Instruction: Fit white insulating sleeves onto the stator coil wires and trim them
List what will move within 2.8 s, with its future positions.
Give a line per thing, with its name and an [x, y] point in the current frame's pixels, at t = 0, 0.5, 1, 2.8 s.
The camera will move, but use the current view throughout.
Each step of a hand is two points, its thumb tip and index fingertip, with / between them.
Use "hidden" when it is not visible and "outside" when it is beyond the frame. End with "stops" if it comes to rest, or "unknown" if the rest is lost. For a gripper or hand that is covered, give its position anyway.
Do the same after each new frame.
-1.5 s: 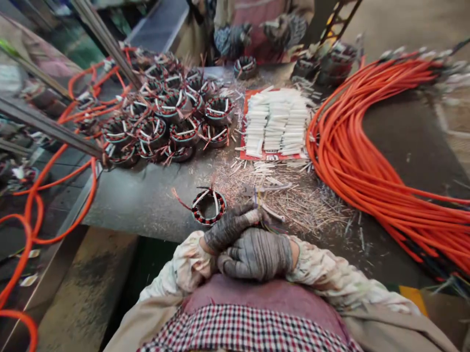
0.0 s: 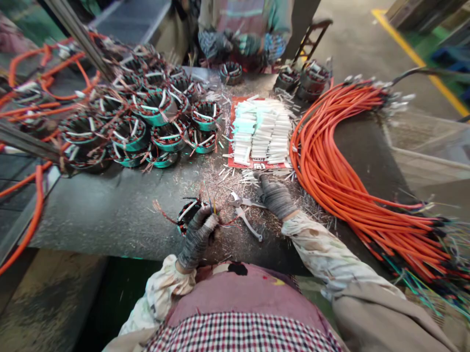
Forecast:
left hand: [217, 216]/[214, 210] [219, 216]/[215, 211] [217, 216]/[216, 211] [219, 222]/[216, 220]
right hand: [261, 188]/[256, 175] [268, 190]/[262, 179] [262, 187]/[257, 176] [242, 180]/[248, 163]

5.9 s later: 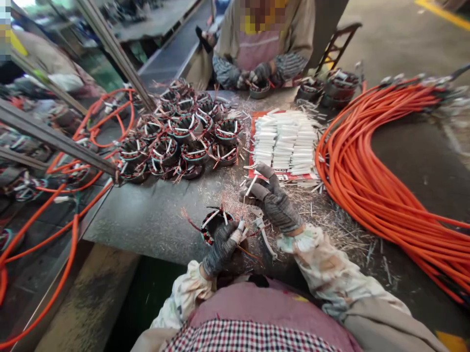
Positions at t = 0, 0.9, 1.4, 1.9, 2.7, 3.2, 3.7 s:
white insulating sleeve: [251, 185] [238, 228] [210, 234] [214, 232] [220, 229] [242, 238] [239, 251]
right hand: [252, 185]/[258, 168] [239, 219]/[233, 191] [231, 242]/[233, 225] [258, 241]/[257, 237] [263, 236]/[271, 232] [253, 237]/[255, 241] [242, 258]/[248, 261]

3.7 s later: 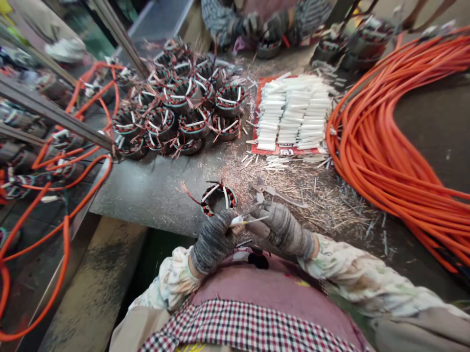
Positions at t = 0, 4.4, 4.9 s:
stator coil with copper leads: [219, 202] [217, 216] [217, 220]
white insulating sleeve: [238, 221] [224, 214] [215, 206]
left hand: [239, 222]/[241, 217] [230, 214]/[232, 215] [215, 214]/[218, 201]
right hand: [241, 226]/[246, 230] [242, 217]/[245, 212] [236, 205]/[234, 193]

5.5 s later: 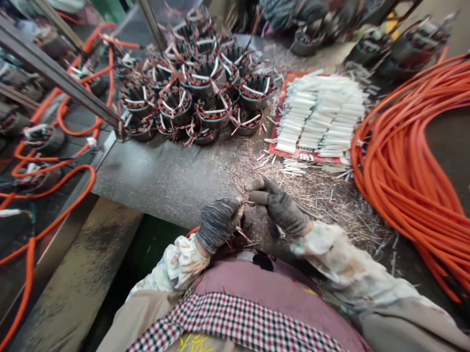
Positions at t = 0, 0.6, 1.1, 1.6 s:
stator coil with copper leads: [229, 219] [230, 218] [232, 218] [237, 231]
white insulating sleeve: [241, 210] [257, 216] [259, 218] [254, 219]
left hand: [241, 206]/[243, 201] [245, 217]/[247, 208] [246, 220]/[248, 212] [241, 216]/[236, 206]
right hand: [247, 192]/[247, 195] [270, 207]/[267, 238] [277, 209]/[277, 239] [269, 228]/[258, 239]

